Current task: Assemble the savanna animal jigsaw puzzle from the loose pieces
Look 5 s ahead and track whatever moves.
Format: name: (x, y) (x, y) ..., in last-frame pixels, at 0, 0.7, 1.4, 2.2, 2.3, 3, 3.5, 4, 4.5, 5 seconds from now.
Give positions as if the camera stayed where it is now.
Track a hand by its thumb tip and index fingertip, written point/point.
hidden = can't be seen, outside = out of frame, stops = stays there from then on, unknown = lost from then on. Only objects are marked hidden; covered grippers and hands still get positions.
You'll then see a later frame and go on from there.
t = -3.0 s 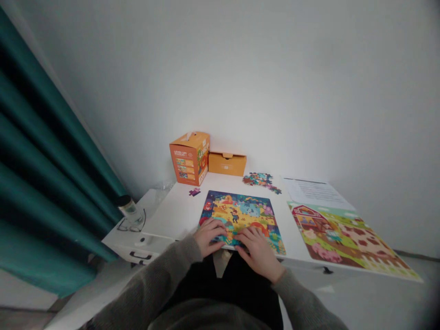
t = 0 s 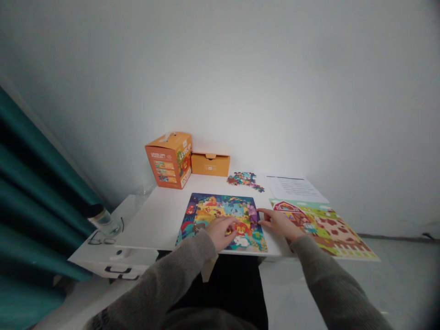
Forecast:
left hand: (235, 231)/(240, 226) (245, 220)/(250, 215) (249, 221)/(251, 218) (254, 222)/(257, 217) (254, 222)/(257, 217) (249, 209)/(252, 206) (250, 206)/(250, 202) (213, 190)/(215, 187) (182, 204)/(183, 201) (186, 207)/(187, 204)
right hand: (260, 221)/(256, 212) (260, 222)/(255, 213) (261, 222)/(254, 222) (262, 234)/(255, 230) (262, 234)/(255, 230) stops

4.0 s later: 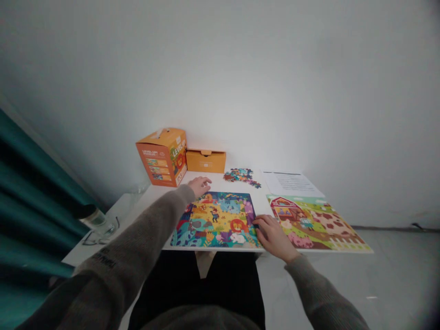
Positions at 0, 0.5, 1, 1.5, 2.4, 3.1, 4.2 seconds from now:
dark blue puzzle piece: (257, 185) (257, 185) (257, 185) (257, 185) (256, 184) (248, 187) (201, 198)
left hand: (209, 187)/(211, 184) (177, 203)/(178, 200) (181, 206)/(182, 203) (193, 207)/(184, 204) (181, 198)/(181, 199) (182, 197)/(181, 199) (197, 200)/(194, 207)
right hand: (259, 230)/(252, 225) (258, 230)/(252, 226) (258, 227)/(252, 224) (252, 210)/(250, 208) (256, 187)/(256, 184) (251, 185)/(251, 184) (207, 200)/(211, 201)

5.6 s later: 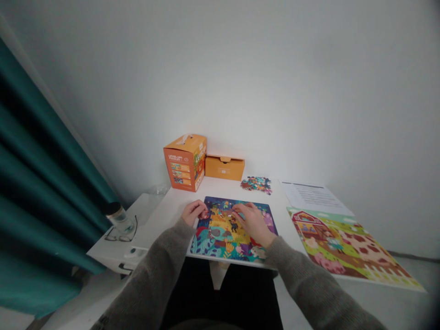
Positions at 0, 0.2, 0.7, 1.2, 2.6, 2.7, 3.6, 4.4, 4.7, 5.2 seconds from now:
dark blue puzzle piece: (228, 212) (227, 212) (222, 213) (229, 219) (225, 221) stops
left hand: (205, 205)/(205, 211) (202, 204)/(203, 209) (205, 208)/(206, 212) (205, 208)/(206, 212) (199, 206)/(200, 204) (199, 206)/(200, 204) (205, 209)/(207, 210) (213, 206)/(215, 209) (233, 196)/(235, 196) (242, 191)/(246, 184)
right hand: (234, 213)/(233, 212) (233, 216)/(232, 215) (228, 219)/(229, 217) (236, 220)/(235, 218) (227, 227)/(225, 219) (227, 227)/(226, 219) (264, 194)/(260, 193) (248, 189)/(249, 186) stops

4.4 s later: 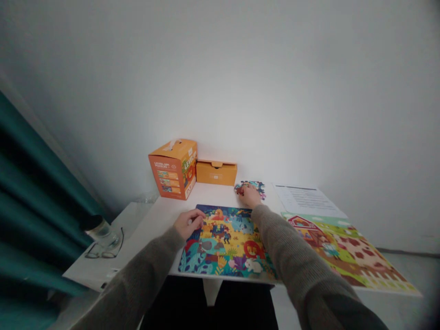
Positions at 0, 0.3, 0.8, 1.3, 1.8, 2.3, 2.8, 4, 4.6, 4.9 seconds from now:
brown puzzle piece: (240, 191) (240, 191) (242, 191) (238, 193) (222, 193) (225, 204) (224, 209) (217, 218) (224, 214) (227, 215)
teal puzzle piece: hidden hidden (242, 192) (242, 195) (238, 199) stops
left hand: (203, 217)/(206, 219) (225, 204)/(227, 204) (235, 197)/(238, 189) (240, 192)/(232, 195) (221, 192)/(216, 197) (221, 200)/(221, 200) (225, 202)/(223, 199) (211, 217)/(211, 212) (199, 209)/(203, 207) (203, 210)/(204, 209)
right hand: (241, 194)/(242, 191) (242, 195)/(243, 190) (243, 196)/(244, 190) (241, 192)/(245, 197) (241, 197)/(239, 203) (241, 202)/(235, 199) (229, 207)/(233, 211) (225, 220)/(226, 222) (232, 215)/(234, 218) (236, 216)/(238, 218)

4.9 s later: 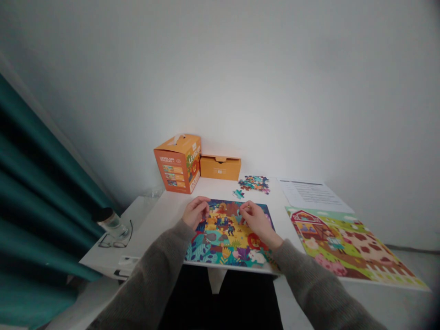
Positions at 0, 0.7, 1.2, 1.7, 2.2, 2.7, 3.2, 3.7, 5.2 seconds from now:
brown puzzle piece: (232, 209) (232, 212) (236, 207) (237, 213) (237, 213) (234, 211) (236, 214) (241, 215) (225, 215)
left hand: (208, 203)/(209, 202) (220, 231)/(223, 222) (231, 211)/(233, 207) (232, 204)/(236, 203) (233, 205)/(236, 203) (228, 204)/(232, 203) (226, 204)/(230, 203) (219, 225)/(219, 220) (216, 236)/(218, 233)
right hand: (240, 210)/(242, 212) (240, 212)/(242, 214) (241, 215)/(246, 199) (232, 223)/(238, 204) (233, 224)/(238, 206) (243, 220)/(242, 212) (245, 220)/(243, 218) (248, 221)/(247, 221) (231, 220)/(232, 219)

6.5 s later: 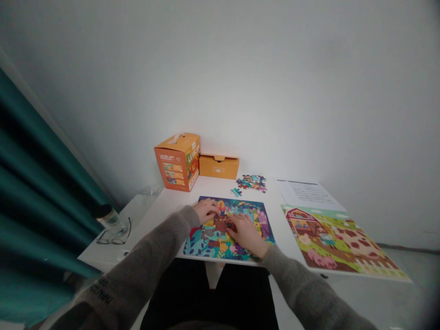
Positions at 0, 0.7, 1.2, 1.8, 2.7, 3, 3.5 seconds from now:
left hand: (215, 214)/(220, 217) (212, 217)/(220, 221) (211, 216)/(220, 217) (210, 218)/(219, 222) (216, 232)/(217, 223) (217, 221)/(218, 222) (217, 219)/(220, 220)
right hand: (228, 229)/(227, 225) (225, 232)/(219, 229) (230, 230)/(227, 225) (228, 229)/(228, 227) (223, 232)/(221, 226) (222, 230)/(219, 225) (231, 224)/(224, 217)

